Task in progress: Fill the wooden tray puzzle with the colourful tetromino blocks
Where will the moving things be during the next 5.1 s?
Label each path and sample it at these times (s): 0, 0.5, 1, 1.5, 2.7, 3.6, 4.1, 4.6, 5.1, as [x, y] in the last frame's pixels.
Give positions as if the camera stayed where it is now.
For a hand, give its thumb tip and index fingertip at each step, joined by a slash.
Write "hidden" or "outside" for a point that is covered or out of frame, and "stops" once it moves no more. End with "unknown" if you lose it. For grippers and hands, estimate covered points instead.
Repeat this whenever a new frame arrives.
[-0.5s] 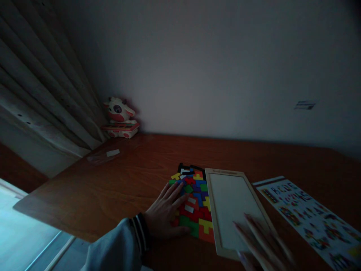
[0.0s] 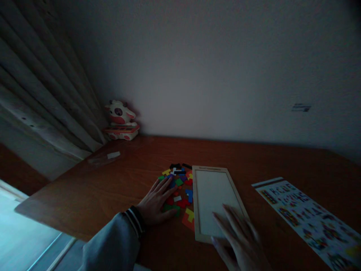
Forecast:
wooden puzzle tray: [217, 202] [225, 208] [229, 208] [258, 211] [243, 212] [227, 205] [225, 201] [225, 203] [226, 206]
pile of colourful tetromino blocks: [178, 191] [181, 193] [179, 189] [182, 191] [176, 187] [173, 185] stops
left hand: [176, 213]/[179, 187] [176, 213]/[179, 187] [203, 248]/[209, 225] [206, 243]/[211, 216] [213, 211]/[213, 191] [195, 177]/[192, 169] [197, 185]/[192, 174] [190, 179]/[189, 175] [196, 187]/[191, 174]
right hand: [217, 237]/[214, 215] [222, 246]/[227, 215] [249, 226]/[255, 212] [305, 242]/[296, 226] [280, 234]/[277, 221] [221, 192]/[220, 182] [217, 191]/[214, 182] [216, 199]/[212, 186] [218, 194]/[217, 181]

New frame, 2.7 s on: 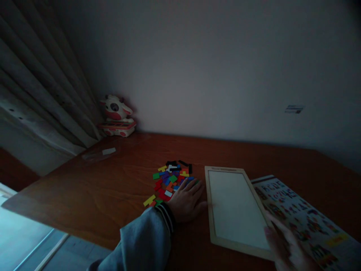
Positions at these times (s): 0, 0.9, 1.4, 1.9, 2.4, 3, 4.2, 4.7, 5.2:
wooden puzzle tray: [236, 208] [220, 200] [218, 196] [219, 198] [219, 201] stops
left hand: [207, 206]/[208, 187] [191, 174]/[188, 166] [193, 182]/[188, 171] [186, 176]/[185, 172] [191, 184]/[186, 171] [192, 186]/[189, 174] [191, 181]/[192, 172] [192, 184]/[192, 175] [194, 186]/[196, 179]
right hand: [269, 227]/[267, 215] [215, 189]/[214, 179] [211, 187]/[209, 179] [210, 195]/[207, 183] [212, 190]/[212, 178] [213, 188]/[212, 180] [212, 189]/[211, 182] stops

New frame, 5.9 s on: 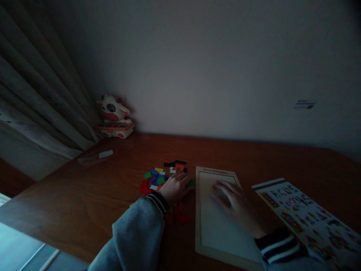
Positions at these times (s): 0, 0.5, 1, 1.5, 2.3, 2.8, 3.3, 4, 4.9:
green square block: [192, 183] [201, 188] [211, 193] [216, 190] [219, 192] stops
yellow T-shaped block: hidden [178, 187] [178, 187] [178, 187] [181, 188] [184, 188] hidden hidden [215, 202]
left hand: [194, 188]/[195, 178] [208, 209]/[210, 199] [202, 203]/[199, 191] [170, 179]/[168, 170] [184, 182]/[184, 176] [186, 186]/[183, 179] [185, 185]/[189, 178] [206, 206]/[208, 199] [210, 217]/[215, 208]
right hand: [214, 195]/[213, 186] [209, 199]/[205, 193] [212, 195]/[209, 189] [216, 191]/[213, 187] [220, 189]/[214, 187] [220, 189]/[218, 183] [221, 189]/[217, 187] [218, 199]/[213, 191] [218, 198]/[213, 192]

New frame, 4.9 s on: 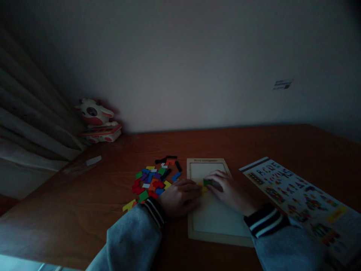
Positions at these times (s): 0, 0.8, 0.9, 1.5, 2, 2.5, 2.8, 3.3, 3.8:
yellow T-shaped block: [168, 184] [168, 184] [168, 184] [173, 183] [185, 183] [199, 183] [212, 179] [218, 195] [218, 194]
left hand: [200, 204]/[205, 195] [180, 188]/[180, 178] [174, 188]/[174, 180] [171, 186]/[175, 185] [173, 183]/[176, 183] [197, 192]/[203, 190] [201, 198]/[207, 187] [204, 199]/[209, 189] [206, 199]/[212, 190]
right hand: [208, 185]/[203, 181] [209, 180]/[204, 178] [209, 181]/[204, 178] [216, 172]/[214, 169] [207, 183]/[201, 179] [203, 183]/[198, 180] [214, 177]/[209, 172] [215, 189]/[215, 188] [213, 177]/[212, 179]

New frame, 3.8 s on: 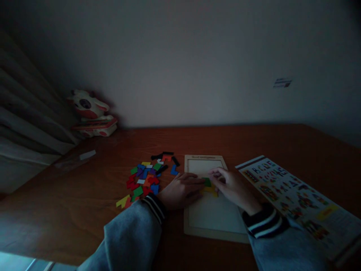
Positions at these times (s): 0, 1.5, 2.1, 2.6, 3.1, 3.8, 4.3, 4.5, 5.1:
yellow T-shaped block: [123, 202] [117, 206] [120, 199] [188, 169] [198, 179] [203, 180] stops
left hand: [202, 196]/[208, 187] [122, 210]/[130, 196] [129, 196]/[132, 191] [186, 170]/[189, 164] [195, 181]/[201, 178] [205, 193]/[203, 182] [203, 189]/[204, 182] [202, 189]/[204, 184] [203, 188]/[204, 180]
right hand: [210, 175]/[209, 176] [209, 176]/[209, 172] [209, 177]/[209, 173] [209, 173]/[207, 170] [203, 195]/[203, 177] [209, 196]/[206, 178] [210, 195]/[208, 180] stops

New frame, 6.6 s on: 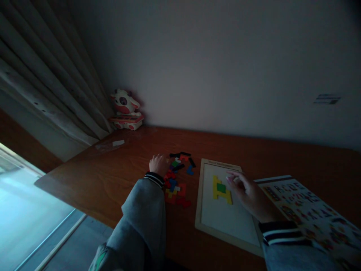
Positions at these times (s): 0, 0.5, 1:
left hand: [172, 158]/[167, 159] [171, 159]/[170, 155] [171, 154]/[171, 150]

